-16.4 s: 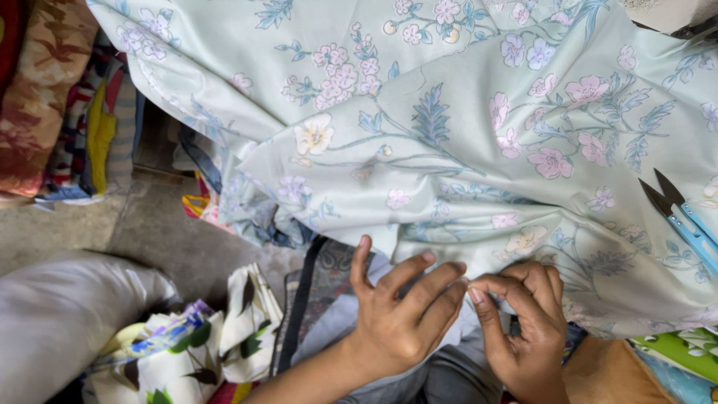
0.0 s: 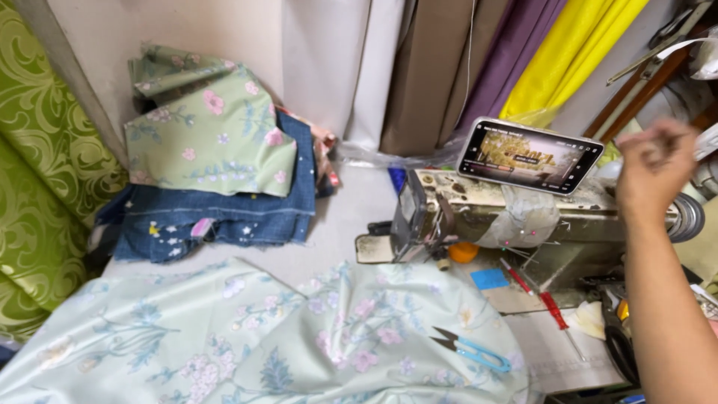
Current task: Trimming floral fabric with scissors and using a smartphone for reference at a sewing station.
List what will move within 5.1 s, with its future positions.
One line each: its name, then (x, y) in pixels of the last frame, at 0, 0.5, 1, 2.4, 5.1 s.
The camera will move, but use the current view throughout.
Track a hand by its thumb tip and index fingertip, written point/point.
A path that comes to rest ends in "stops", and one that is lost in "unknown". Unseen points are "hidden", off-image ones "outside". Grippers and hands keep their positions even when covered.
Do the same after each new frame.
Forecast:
pale mint floral fabric: (292, 353) (292, 353) (292, 353) (295, 370) (284, 320)
blue thread snips: (471, 350) (471, 350) (471, 350) hidden (532, 325)
right hand: (621, 142)/(646, 130) (584, 171)/(584, 175) (534, 325)/(540, 316) unknown

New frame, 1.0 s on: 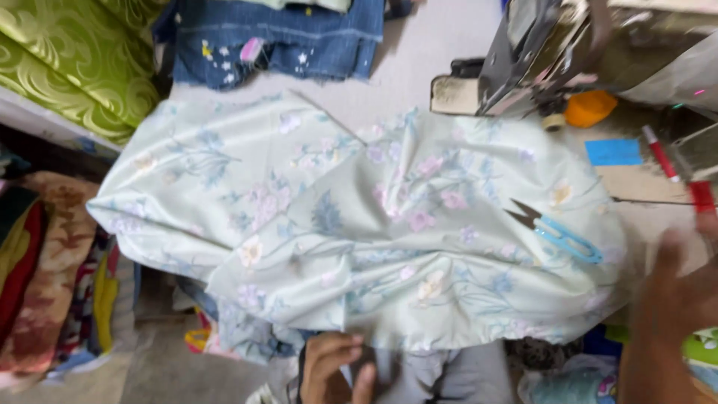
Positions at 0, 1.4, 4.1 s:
pale mint floral fabric: (353, 224) (343, 228) (345, 173)
blue thread snips: (554, 232) hidden (663, 229)
left hand: (364, 354)/(357, 347) (369, 359)/(375, 355) (335, 209)/(332, 177)

